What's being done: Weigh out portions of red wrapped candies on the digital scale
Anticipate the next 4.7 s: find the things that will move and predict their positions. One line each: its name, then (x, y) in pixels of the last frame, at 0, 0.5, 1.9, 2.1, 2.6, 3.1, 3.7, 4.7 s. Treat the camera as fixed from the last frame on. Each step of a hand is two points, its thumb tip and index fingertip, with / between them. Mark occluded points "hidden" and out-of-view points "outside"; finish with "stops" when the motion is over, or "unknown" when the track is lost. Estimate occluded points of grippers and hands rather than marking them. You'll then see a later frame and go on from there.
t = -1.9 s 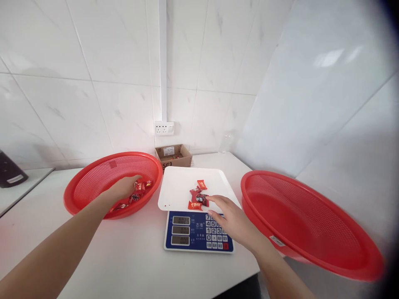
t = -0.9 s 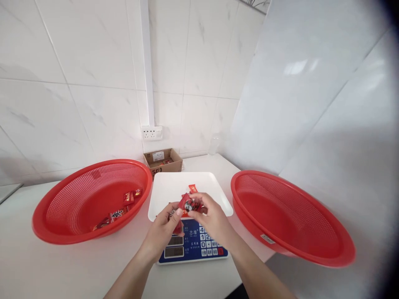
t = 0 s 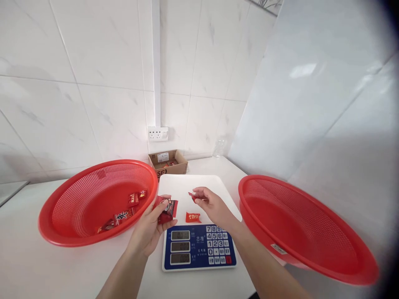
orange-red wrapped candy: (200, 193) (200, 193) (200, 193) (199, 192) (186, 220) (186, 221) (188, 244) (203, 201)
small red wrapped candy: (197, 196) (187, 218) (190, 201) stops
red and black wrapped candy: (169, 208) (181, 228) (158, 216) (160, 217) (178, 233) (180, 241) (183, 265) (152, 214)
dark red candy with white label: (162, 204) (170, 209) (151, 203) (153, 203) (168, 211) (169, 215) (172, 228) (146, 200)
left hand: (169, 200)/(169, 196) (182, 212)/(181, 217) (155, 198)/(160, 203) (158, 200)/(162, 205) (181, 213)/(182, 209) (183, 220)/(180, 229) (181, 242)/(185, 255) (149, 196)/(149, 199)
right hand: (195, 198)/(192, 193) (192, 211)/(186, 214) (203, 192)/(201, 191) (200, 195)/(198, 193) (189, 214)/(186, 216) (191, 219)/(188, 222) (200, 243)/(201, 261) (210, 197)/(207, 198)

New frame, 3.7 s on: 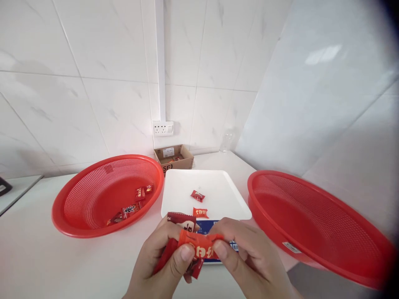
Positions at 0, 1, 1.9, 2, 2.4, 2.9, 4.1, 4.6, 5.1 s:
orange-red wrapped candy: (199, 245) (210, 197) stops
orange-red wrapped candy: (200, 213) (200, 213) (198, 213) (197, 215) (207, 233) (205, 201) hidden (201, 196) (203, 196)
red and black wrapped candy: (194, 266) (159, 210) (184, 229) (184, 229) (177, 223) (168, 216) (170, 214) (172, 213) (190, 223)
dark red candy with white label: (181, 226) (152, 196) (177, 207) (177, 207) (179, 221) (155, 196) (159, 196) (165, 197) (182, 204)
left hand: (191, 241)/(195, 254) (155, 191)/(155, 195) (189, 209)/(192, 210) (189, 210)/(192, 218) (190, 234)/(199, 234) (166, 197)/(168, 201) (167, 194)/(171, 197) (168, 194)/(174, 199) (190, 208)/(196, 213)
right hand: (211, 242)/(212, 261) (218, 193)/(215, 194) (197, 217)/(196, 210) (196, 220)/(195, 209) (214, 230)/(221, 237) (214, 202)/(209, 204) (201, 204)/(194, 197) (209, 199)/(202, 193) (193, 224)/(195, 228)

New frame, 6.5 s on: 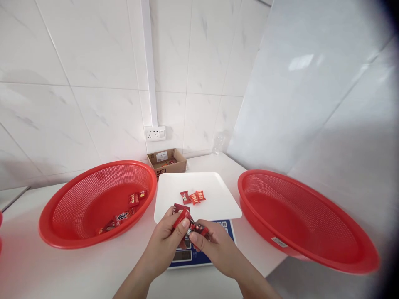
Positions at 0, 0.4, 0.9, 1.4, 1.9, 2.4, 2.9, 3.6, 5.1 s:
orange-red wrapped candy: (200, 195) (200, 195) (200, 195) (200, 195) (195, 191) (196, 191) (197, 191) (192, 195) (187, 190)
orange-red wrapped candy: (194, 199) (194, 199) (194, 199) (194, 199) (194, 198) (193, 197) (193, 196) (189, 201) (189, 210)
small red wrapped candy: (185, 197) (185, 197) (185, 197) (185, 197) (185, 196) (186, 205) (193, 213) (196, 212) hidden
red and black wrapped candy: (195, 230) (197, 220) (202, 206) (201, 205) hidden hidden hidden hidden (200, 192)
dark red candy with white label: (180, 213) (176, 208) (162, 207) (161, 209) (161, 208) (163, 209) (164, 209) (163, 206) (155, 201)
left hand: (189, 217)/(196, 231) (183, 211)/(188, 219) (167, 201)/(170, 200) (167, 202)/(171, 201) (167, 201)/(171, 202) (169, 202)/(172, 203) (170, 202)/(173, 204) (170, 202)/(168, 198) (163, 200)/(156, 187)
right hand: (189, 232)/(190, 246) (192, 222)/(191, 219) (208, 204)/(206, 195) (204, 207)/(196, 197) (185, 212)/(181, 206) (189, 209)/(182, 203) (195, 209)/(190, 203) (194, 196)/(189, 196) (199, 203)/(194, 200)

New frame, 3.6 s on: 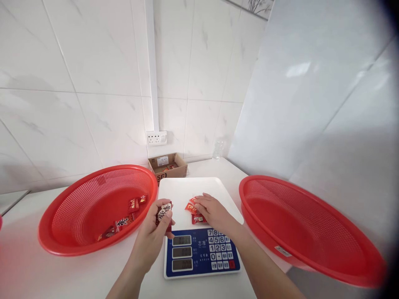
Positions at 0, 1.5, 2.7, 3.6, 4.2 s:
orange-red wrapped candy: (191, 208) (192, 218) stops
small red wrapped candy: (198, 218) hidden hidden (188, 207) (190, 208)
dark red candy with white label: (164, 213) (157, 207) (159, 210) stops
left hand: (171, 208)/(169, 203) (164, 206)/(157, 192) (166, 207)/(164, 198) stops
right hand: (196, 202)/(190, 202) (201, 209)/(196, 206) (200, 203)/(195, 202) (192, 208)/(180, 198) (197, 203)/(187, 202)

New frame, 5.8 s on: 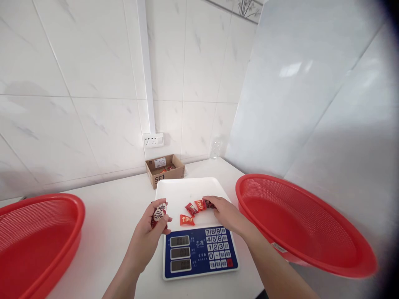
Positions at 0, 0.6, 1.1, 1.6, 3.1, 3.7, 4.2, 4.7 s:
orange-red wrapped candy: (187, 220) (187, 220) (183, 210) (186, 206) (184, 213) (185, 214) (185, 214) hidden
red and black wrapped candy: (209, 203) (208, 203) (207, 203) hidden hidden (209, 214) (214, 214) (221, 212)
dark red candy with white label: (160, 213) (159, 213) (160, 213) (160, 213) (163, 214) (163, 212) (172, 211) (202, 223)
left hand: (167, 210)/(166, 202) (168, 213)/(165, 202) (166, 211)/(165, 202) (167, 211)/(166, 202) (171, 213)/(169, 203) (170, 217)/(165, 200) (177, 208)/(175, 201) (198, 219)/(196, 209)
right hand: (217, 209)/(203, 197) (194, 210)/(191, 200) (183, 213)/(183, 210) (187, 207)/(188, 210) (186, 221)/(182, 207) (201, 216)/(197, 201) (221, 224)/(214, 212) (213, 234)/(205, 234)

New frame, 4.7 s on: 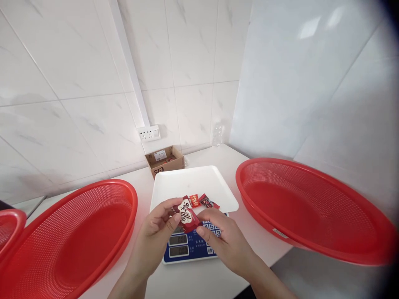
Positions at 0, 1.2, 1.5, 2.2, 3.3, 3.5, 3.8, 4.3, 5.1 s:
orange-red wrapped candy: (194, 200) (193, 201) (192, 201) (194, 204) (196, 199) (194, 201) (198, 202) (205, 205) (196, 192)
red and black wrapped candy: (208, 203) (201, 198) (199, 201) hidden hidden hidden hidden (202, 192) (196, 189)
dark red candy with white label: (187, 214) (173, 202) (178, 197) (188, 186) (181, 185) (181, 186) (185, 192) (191, 201) (186, 193)
left hand: (181, 212)/(182, 200) (172, 203)/(178, 197) (181, 211)/(185, 202) (193, 188)/(192, 183) (175, 210)/(182, 203) (179, 210)/(186, 203) (172, 207)/(181, 205) (183, 204)/(185, 194) (179, 203)/(184, 187)
right hand: (198, 225)/(193, 225) (201, 197)/(196, 194) (194, 205)/(191, 196) (193, 207)/(187, 202) (198, 194)/(189, 198) (192, 189)/(180, 185) (191, 194)/(180, 194) (204, 200)/(197, 190) (198, 196)/(190, 188)

